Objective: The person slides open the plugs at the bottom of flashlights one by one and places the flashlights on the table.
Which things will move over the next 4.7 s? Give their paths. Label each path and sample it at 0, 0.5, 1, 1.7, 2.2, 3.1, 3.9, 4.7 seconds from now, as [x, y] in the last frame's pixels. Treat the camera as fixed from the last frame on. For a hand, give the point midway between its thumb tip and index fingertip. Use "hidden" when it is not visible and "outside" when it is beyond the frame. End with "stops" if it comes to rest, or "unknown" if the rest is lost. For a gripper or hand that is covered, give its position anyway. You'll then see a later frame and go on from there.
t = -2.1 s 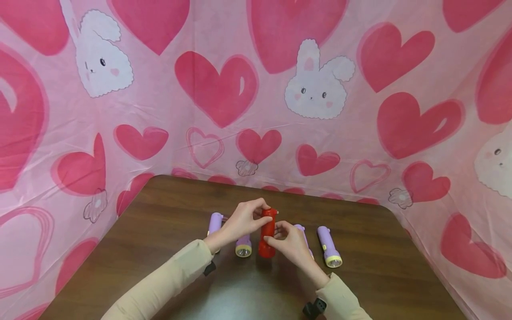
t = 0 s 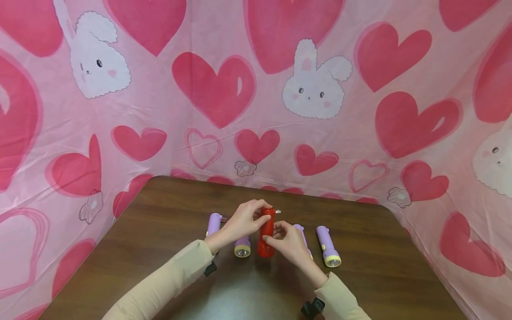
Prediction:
right hand: [267, 236] [268, 236] [268, 237] [267, 235] [268, 236] [270, 241] [272, 243] [273, 244]

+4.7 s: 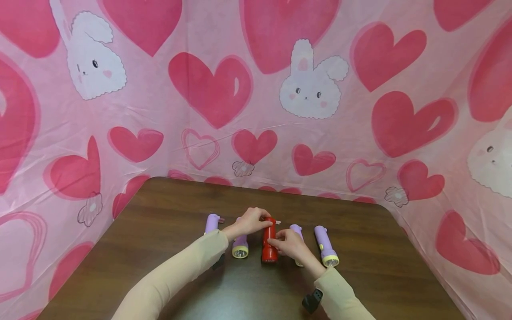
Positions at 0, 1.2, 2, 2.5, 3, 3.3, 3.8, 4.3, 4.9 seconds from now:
purple flashlight with yellow rim: [297, 232] [297, 232] [297, 232] [297, 232] [297, 232] [297, 232] [297, 232] [297, 232] [302, 246]
right hand: [271, 244] [272, 243] [272, 244] [279, 238] [290, 235] [298, 234] [304, 237] [304, 245] [301, 250]

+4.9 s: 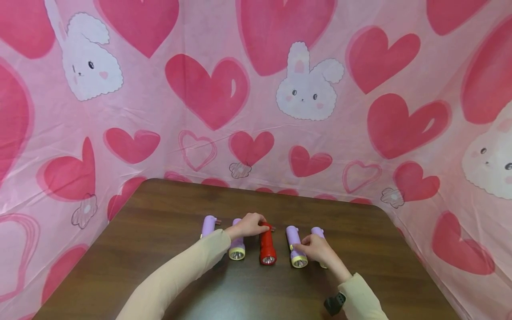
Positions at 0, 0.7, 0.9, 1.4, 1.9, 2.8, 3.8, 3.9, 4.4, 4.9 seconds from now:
left hand: [267, 229] [267, 230] [267, 230] [267, 230] [267, 229] [267, 230] [267, 228] [267, 228] [266, 223] [268, 218]

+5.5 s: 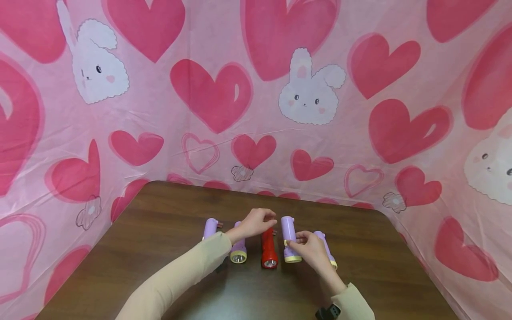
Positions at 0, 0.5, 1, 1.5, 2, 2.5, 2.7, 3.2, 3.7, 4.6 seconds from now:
left hand: [276, 221] [282, 221] [282, 220] [282, 219] [285, 219] stops

